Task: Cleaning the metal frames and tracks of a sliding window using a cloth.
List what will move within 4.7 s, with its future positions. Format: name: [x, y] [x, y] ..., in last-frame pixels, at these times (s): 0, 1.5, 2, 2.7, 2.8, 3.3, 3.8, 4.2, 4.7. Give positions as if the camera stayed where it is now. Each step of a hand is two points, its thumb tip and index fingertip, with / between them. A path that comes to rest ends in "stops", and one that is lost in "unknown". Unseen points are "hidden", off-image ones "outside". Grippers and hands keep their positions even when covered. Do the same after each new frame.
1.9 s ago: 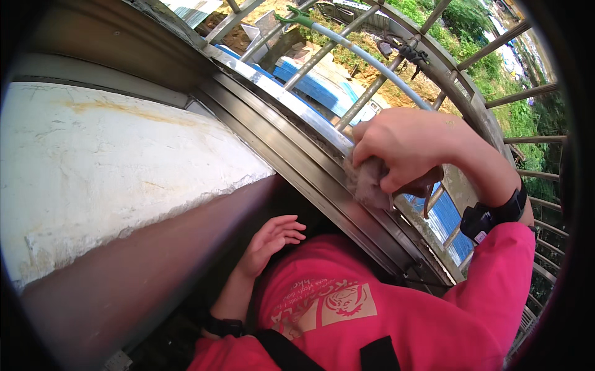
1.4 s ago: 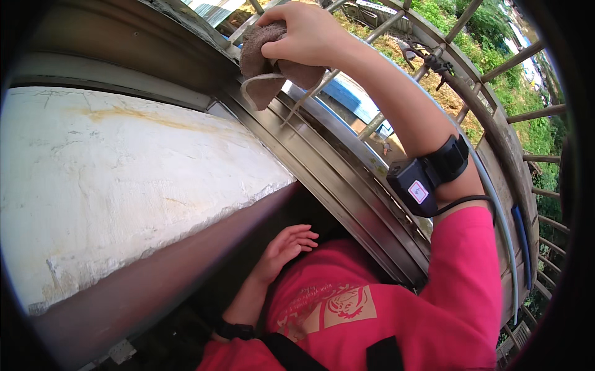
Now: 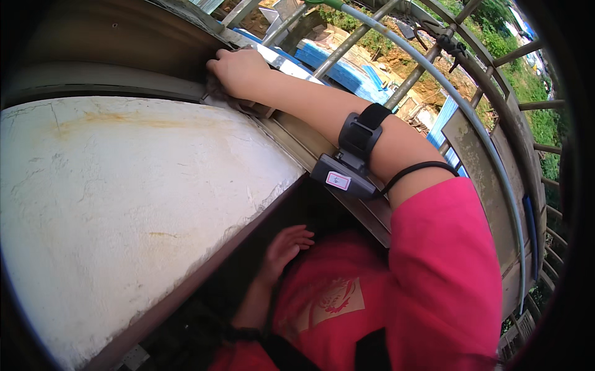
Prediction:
brown cleaning cloth: [232, 96] [333, 283] [370, 293] [367, 280] [365, 281] [371, 285] [373, 279] [380, 282] [377, 283]
right hand: [226, 82]/[219, 76] [333, 293]/[339, 263] [372, 306]/[375, 283] [364, 299]/[369, 275] [362, 299]/[367, 274] [366, 302]/[374, 279] [368, 299]/[375, 274] [374, 300]/[384, 276] [371, 299]/[381, 277]

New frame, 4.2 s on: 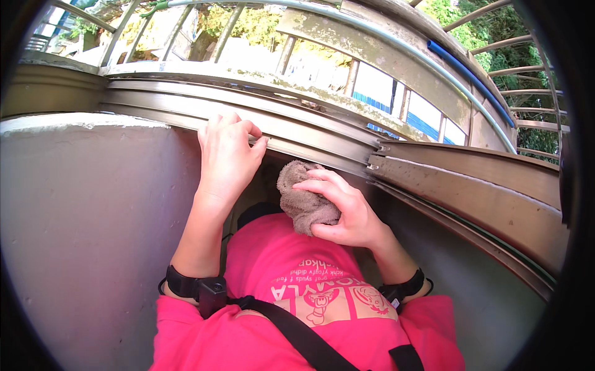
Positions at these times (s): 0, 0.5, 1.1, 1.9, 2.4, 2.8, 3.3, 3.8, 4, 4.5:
brown cleaning cloth: [306, 198] [303, 200] [322, 204] [333, 163] [323, 163] [220, 138] [256, 137] [333, 153] [342, 158] [324, 150]
left hand: [260, 139]/[254, 136] [260, 133]/[258, 140] [237, 37]/[236, 28] [346, 185]/[362, 162] [344, 187]/[354, 164] [231, 153]/[238, 128] [251, 149]/[264, 130] [345, 148]/[352, 126] [343, 153]/[353, 129] [348, 172]/[360, 160]
right hand: [317, 223]/[302, 186] [313, 224]/[298, 189] [332, 227]/[321, 190] [339, 229]/[340, 198] [336, 231]/[331, 213] [329, 234]/[323, 219] [340, 220]/[335, 203] [332, 225]/[326, 208] [333, 224]/[326, 207] [331, 220]/[323, 205]

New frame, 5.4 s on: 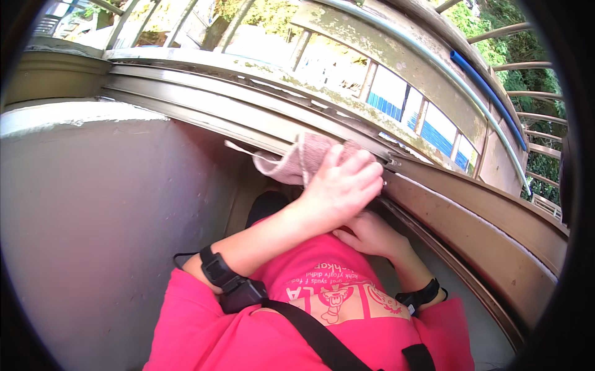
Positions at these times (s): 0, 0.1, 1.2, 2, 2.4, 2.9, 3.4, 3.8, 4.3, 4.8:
brown cleaning cloth: [309, 160] [331, 159] [200, 117] [143, 110] [111, 37] [103, 47] [206, 121] [149, 96] [108, 93] outside
left hand: [367, 193]/[373, 183] [369, 194]/[376, 184] [237, 207]/[239, 203] [226, 220]/[228, 214] [222, 221]/[224, 215] [233, 199]/[231, 182] unknown
right hand: [338, 232]/[330, 217] [334, 229]/[328, 214] [211, 117]/[213, 109] [122, 97]/[118, 93] [99, 25]/[100, 18] [93, 39]/[84, 41] [243, 123]/[234, 119] [167, 94]/[152, 88] [120, 86]/[120, 82] outside

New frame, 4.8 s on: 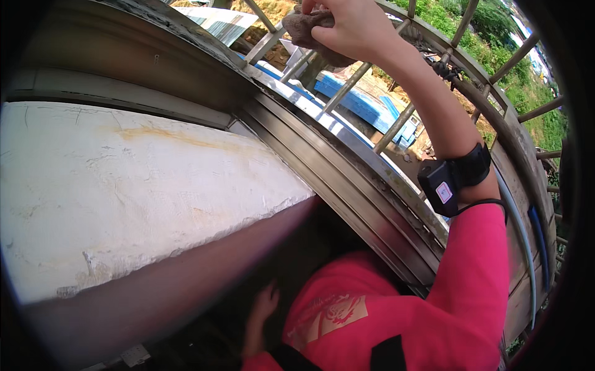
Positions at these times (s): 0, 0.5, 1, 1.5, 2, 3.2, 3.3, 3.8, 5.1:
brown cleaning cloth: [316, 35] [248, 94] [271, 119] [244, 98] [259, 118] [244, 119] [245, 119] [247, 117] [287, 97]
left hand: [277, 291]/[274, 281] [282, 294]/[280, 284] [283, 291]/[280, 281] [284, 286]/[281, 276] [286, 288]/[282, 277] [287, 288]/[283, 277] [287, 288]/[284, 278] [281, 292]/[280, 283] [285, 288]/[286, 278]
right hand: [317, 24]/[307, 5] [248, 120]/[231, 110] [260, 118]/[264, 112] [248, 112]/[239, 100] [245, 111]/[249, 112] [252, 119]/[244, 109] [251, 119]/[245, 111] [241, 110]/[237, 106] [276, 71]/[266, 66]

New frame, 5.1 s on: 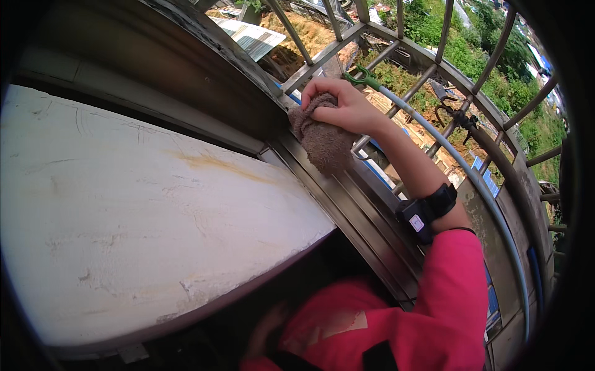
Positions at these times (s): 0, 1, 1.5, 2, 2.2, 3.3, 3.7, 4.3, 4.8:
brown cleaning cloth: [324, 137] [305, 164] [302, 163] [293, 168] [298, 166] [297, 165] [298, 160] [308, 175] [300, 165]
right hand: [316, 112]/[307, 106] [282, 144]/[280, 135] [269, 135]/[272, 131] [263, 134]/[259, 134] [267, 128]/[264, 124] [277, 148]/[278, 142] [271, 152]/[271, 140] [296, 145]/[292, 145] [279, 137]/[279, 136]

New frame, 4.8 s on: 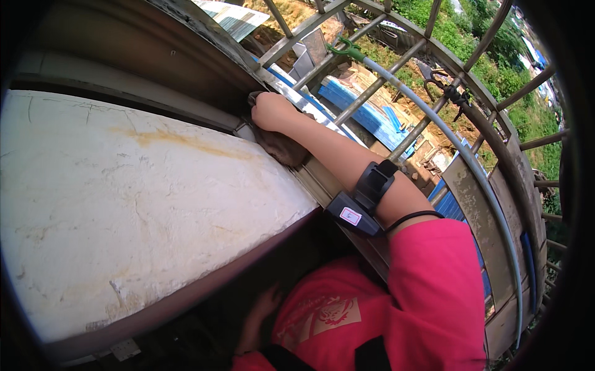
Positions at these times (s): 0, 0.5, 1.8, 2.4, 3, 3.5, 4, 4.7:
brown cleaning cloth: [281, 141] [285, 139] [177, 59] [274, 99] hidden hidden [246, 89] [271, 114]
left hand: [282, 292]/[279, 281] [275, 293]/[273, 282] [275, 277]/[270, 267] [267, 271]/[263, 262] unknown
right hand: [258, 112]/[258, 110] [254, 109]/[257, 109] [155, 20]/[153, 24] [275, 86]/[268, 69] unknown

